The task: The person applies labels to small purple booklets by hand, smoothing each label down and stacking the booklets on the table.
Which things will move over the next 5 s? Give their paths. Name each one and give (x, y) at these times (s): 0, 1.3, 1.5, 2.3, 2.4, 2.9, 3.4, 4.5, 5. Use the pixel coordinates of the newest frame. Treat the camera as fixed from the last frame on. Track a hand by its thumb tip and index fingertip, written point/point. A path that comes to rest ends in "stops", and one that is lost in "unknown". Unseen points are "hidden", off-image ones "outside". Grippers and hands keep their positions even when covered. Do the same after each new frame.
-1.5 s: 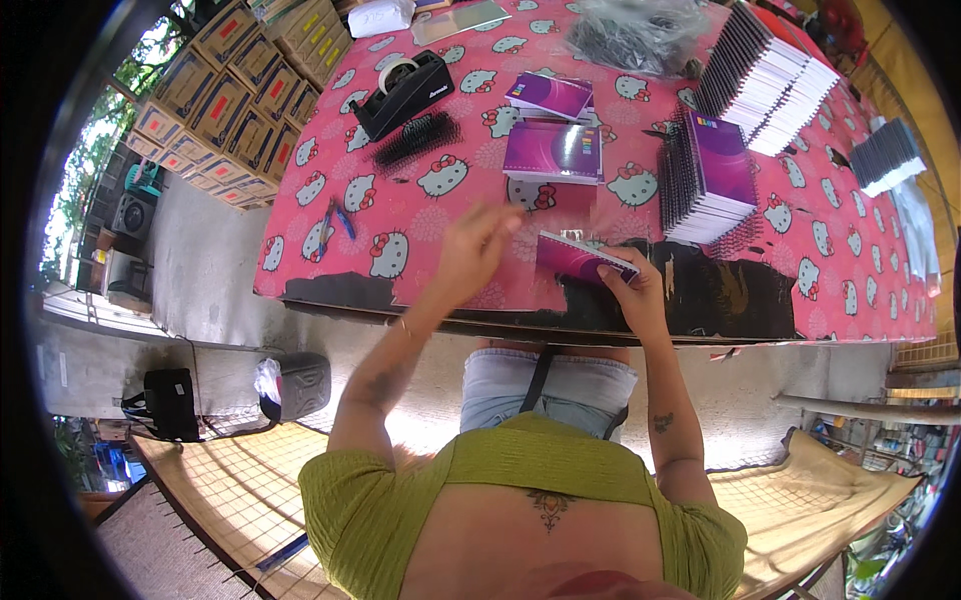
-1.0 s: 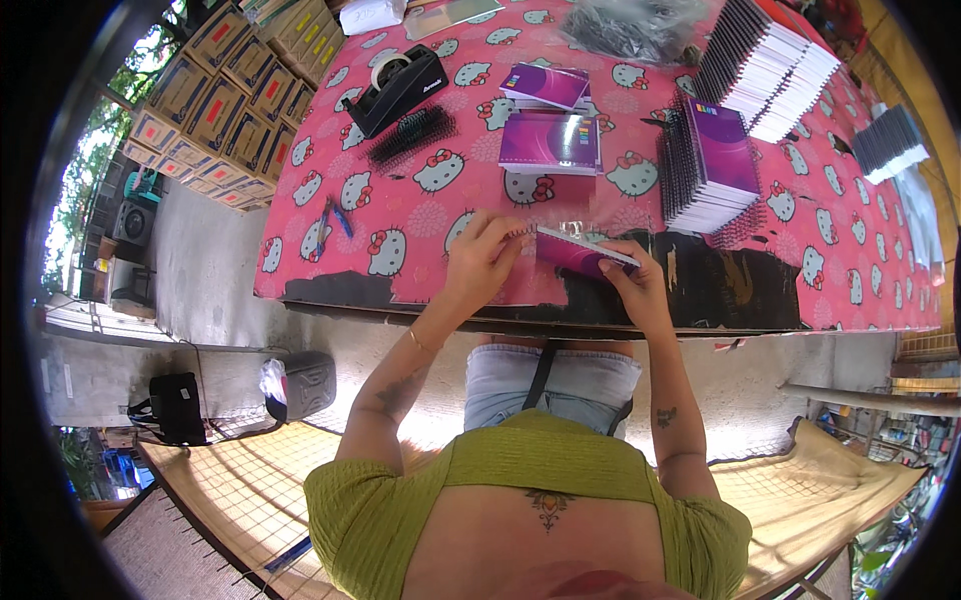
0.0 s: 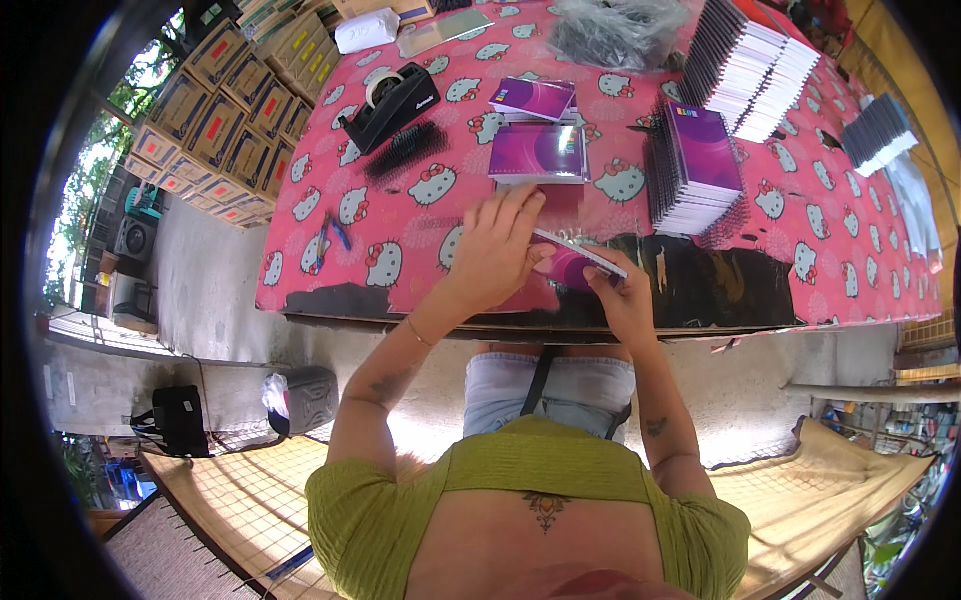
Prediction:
purple booklet: (575, 262) (585, 256) (587, 247) (553, 251) (551, 258) (603, 277) (597, 279) (706, 144) (706, 144)
purple booklet: (538, 151) (538, 151) (538, 151) (538, 151) (538, 151) (538, 151) (538, 151) (538, 151) (601, 252)
black spiral coil: (458, 223) (575, 235) (578, 231) (559, 234) (562, 245) (602, 267) (596, 271) (679, 142) (679, 142)
left hand: (552, 251)/(540, 200) (596, 308)/(578, 233) (598, 297)/(576, 221) (609, 308)/(597, 241) (603, 314)/(599, 261) (593, 268)/(597, 255) (589, 272)/(590, 257) (636, 151)/(659, 133) (566, 245)/(580, 225)
right hand: (587, 271)/(584, 248) (596, 268)/(597, 242) (586, 274)/(585, 242) (585, 271)/(583, 238) (584, 274)/(581, 241) (615, 273)/(611, 257) (613, 273)/(614, 267) (742, 208)/(758, 184) (606, 259)/(627, 219)

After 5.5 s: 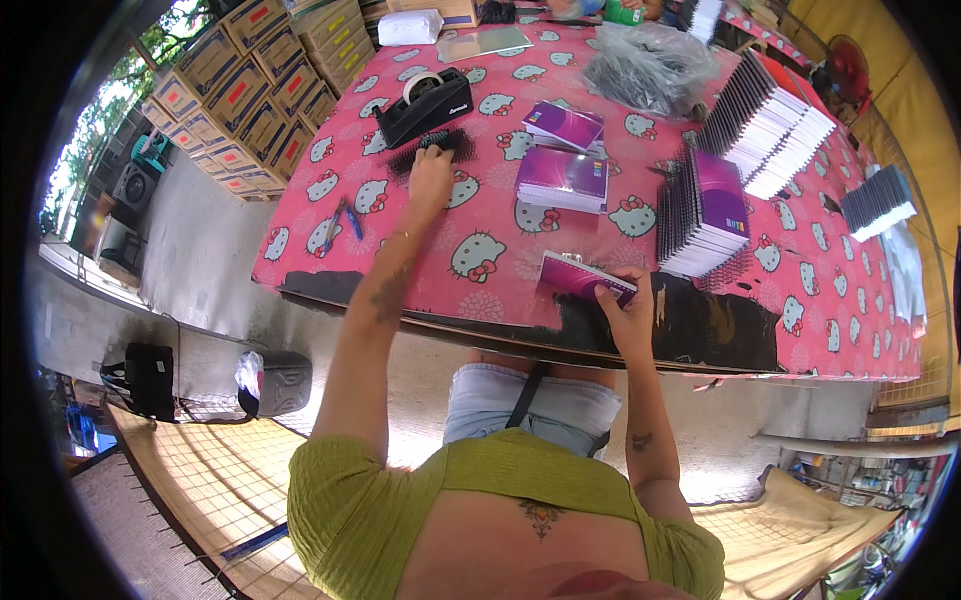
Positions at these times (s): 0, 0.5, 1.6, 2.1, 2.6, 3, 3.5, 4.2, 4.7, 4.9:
purple booklet: (584, 279) (588, 286) (592, 289) (603, 295) (606, 300) (605, 286) (592, 295) (573, 284) (582, 295) (582, 290)
black spiral coil: hidden (525, 258) (550, 259) (546, 263) (541, 267) (515, 213) (578, 274) (582, 271) (594, 283) (594, 278)
left hand: (464, 163)/(461, 148) (523, 249)/(522, 234) (557, 275)/(561, 255) (584, 306)/(577, 240) (598, 327)/(590, 258) (598, 298)/(589, 231) (581, 293)/(584, 253) (596, 339)/(588, 271) (594, 311)/(590, 252) (589, 318)/(587, 261)
right hand: (603, 288)/(615, 276) (603, 289)/(613, 268) (605, 299)/(604, 285) (611, 296)/(613, 279) (609, 299)/(610, 281) (605, 296)/(608, 279) (594, 301)/(591, 282) (588, 299)/(587, 278) (584, 295)/(581, 278) (583, 292)/(580, 275)

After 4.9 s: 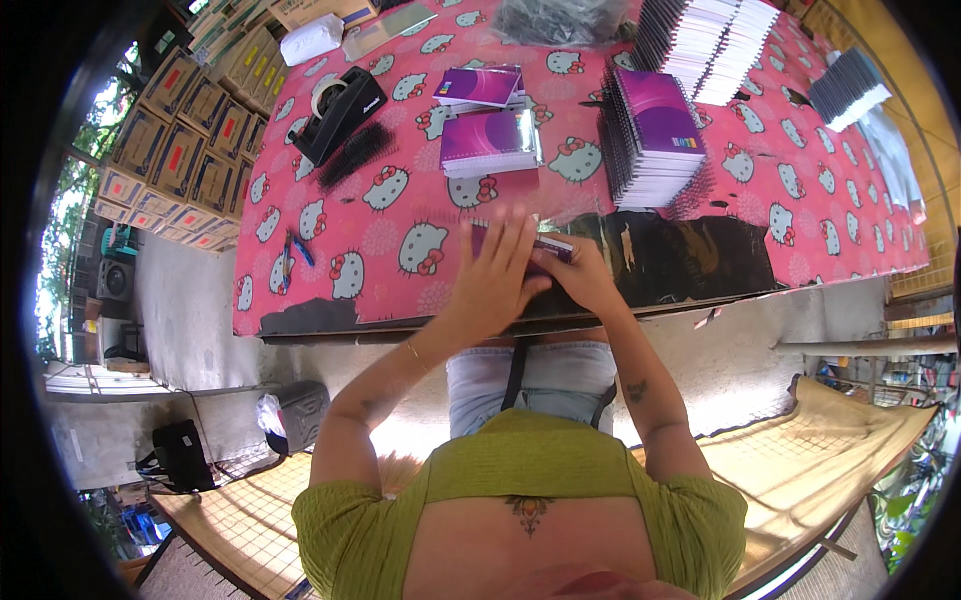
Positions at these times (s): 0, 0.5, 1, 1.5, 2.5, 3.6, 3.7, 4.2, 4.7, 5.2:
purple booklet: (538, 249) (542, 249) (537, 251) (540, 255) (540, 245) (650, 142) (656, 129) (658, 100) (662, 107) (662, 107)
purple booklet: (488, 136) (488, 136) (488, 136) (488, 136) (488, 136) (488, 136) (488, 136) (488, 136) (519, 203) (530, 237)
black spiral coil: (538, 238) (542, 240) (538, 244) (540, 247) (540, 239) (687, 116) (691, 100) hidden hidden hidden
left hand: (545, 282)/(524, 223) (538, 255)/(531, 207) (558, 281)/(530, 212) (553, 288)/(532, 223) (544, 243)/(546, 224) (644, 91)/(659, 57) (652, 81)/(668, 52) (543, 121)/(547, 95) (496, 213)/(509, 182) (381, 145)/(371, 138)
right hand: (532, 256)/(525, 238) (530, 258)/(526, 236) (531, 262)/(529, 252) (530, 266)/(527, 253) (528, 257)/(527, 238) (682, 139)/(690, 94) (693, 120)/(697, 80) (638, 146)/(658, 109) (564, 228)/(580, 173) (550, 241)/(553, 226)

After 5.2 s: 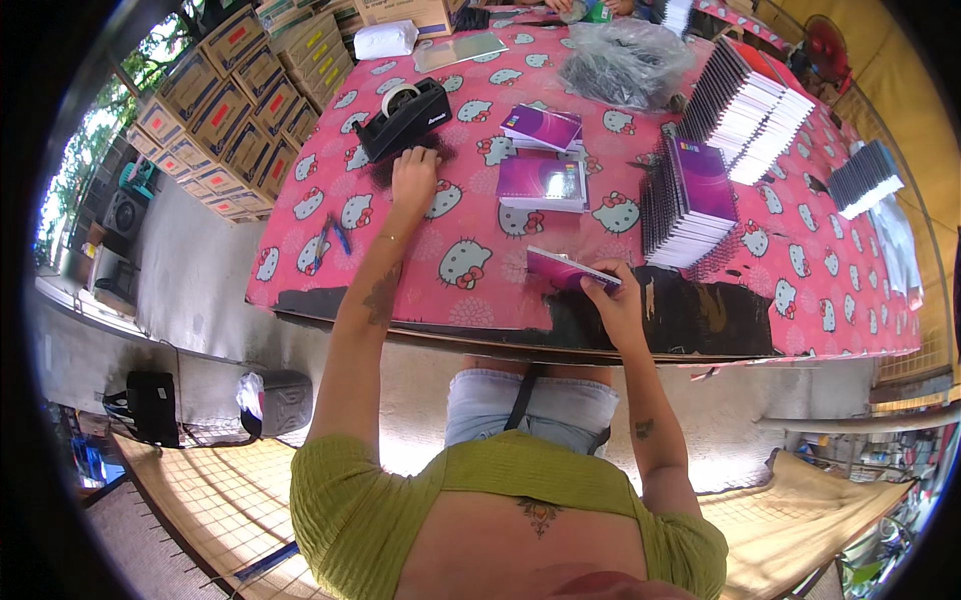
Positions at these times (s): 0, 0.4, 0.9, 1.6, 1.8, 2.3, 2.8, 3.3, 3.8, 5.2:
purple booklet: (571, 273) (573, 266) (575, 263) (573, 273) (572, 282) (597, 280) (599, 289) (596, 294) (593, 289) (703, 180)
black spiral coil: hidden (443, 172) (515, 242) (531, 244) (545, 255) (569, 250) (580, 269) (586, 286) (591, 284) (672, 180)
left hand: (440, 158)/(432, 149) (441, 167)/(443, 151) (515, 251)/(516, 240) (536, 257)/(541, 236) (541, 265)/(546, 231) (570, 331)/(564, 269) (575, 326)/(568, 259) (592, 316)/(581, 250) (596, 331)/(593, 270) (666, 180)/(692, 179)
right hand: (584, 281)/(588, 268) (582, 279)/(580, 261) (585, 282)/(580, 263) (585, 285)/(580, 266) (582, 293)/(578, 271) (593, 289)/(589, 264) (580, 297)/(574, 274) (579, 303)/(572, 279) (578, 295)/(573, 274) (716, 226)/(732, 202)

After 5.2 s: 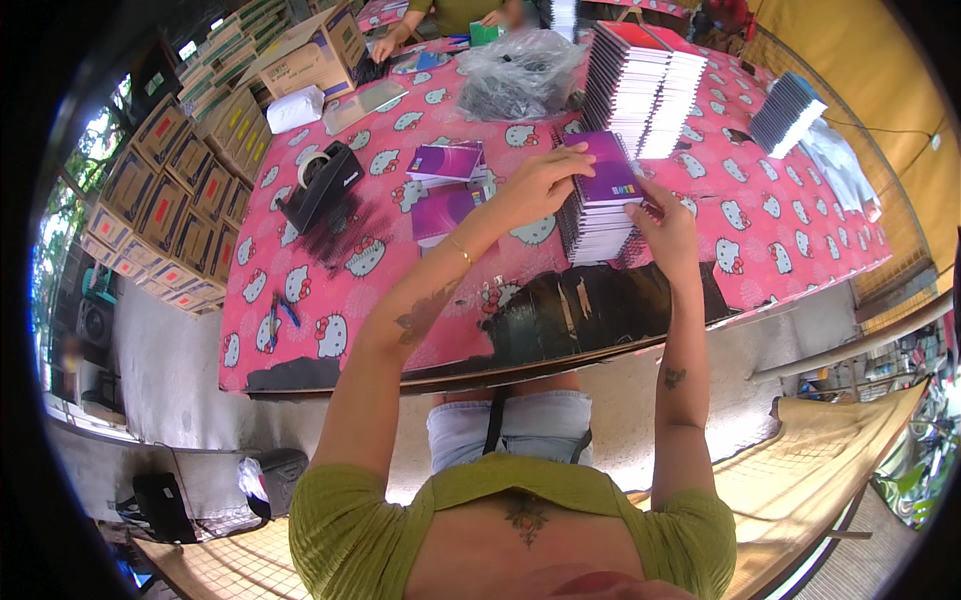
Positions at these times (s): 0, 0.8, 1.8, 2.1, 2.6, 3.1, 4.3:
purple booklet: (441, 214) (441, 214) (467, 208) (460, 207) (459, 207) (507, 279) (490, 286)
left hand: (566, 179)/(591, 171) (405, 212)/(382, 195) (484, 221)/(458, 189) (473, 229)/(451, 202) (457, 232)/(453, 204) (486, 283)/(498, 257) (415, 271)/(408, 248)
right hand: (629, 209)/(641, 180) (474, 262)/(475, 211) (485, 236)/(484, 192) (488, 232)/(482, 194) (492, 237)/(483, 193) (505, 287)/(515, 240) (510, 293)/(504, 279)

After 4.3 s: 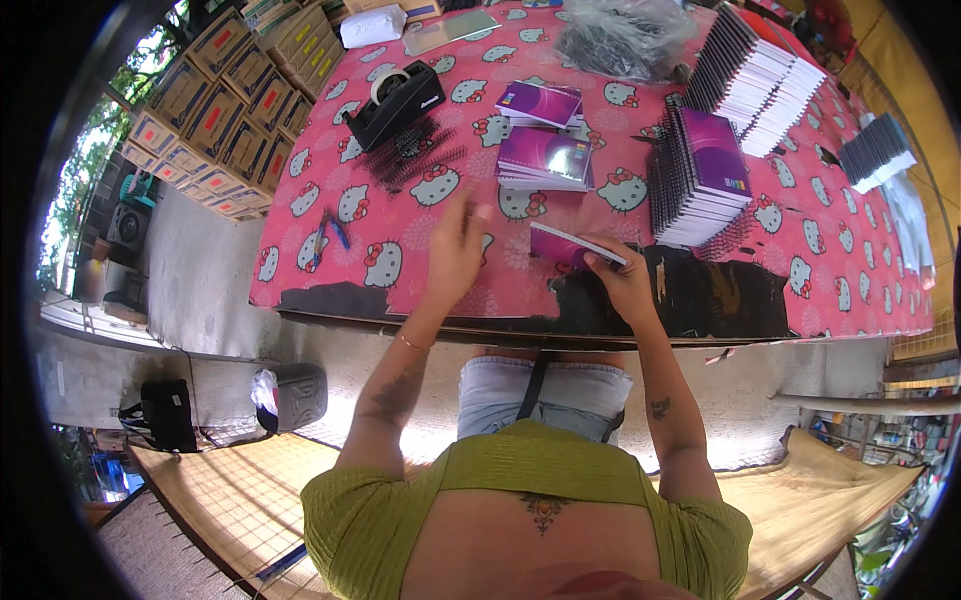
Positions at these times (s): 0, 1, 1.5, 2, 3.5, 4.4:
purple booklet: (574, 247) (572, 255) (572, 265) (578, 267) (571, 272) (570, 277)
black spiral coil: (478, 214) (515, 230) (527, 239) (548, 234) (540, 251) (550, 255)
left hand: (491, 213)/(486, 186) (520, 241)/(521, 222) (525, 246)/(527, 231) (561, 281)/(541, 225) (547, 266)/(551, 250) (565, 264)/(537, 197)
right hand: (586, 257)/(582, 240) (586, 262)/(581, 243) (586, 270)/(580, 253) (590, 271)/(589, 252) (581, 280)/(574, 261) (563, 286)/(559, 268)

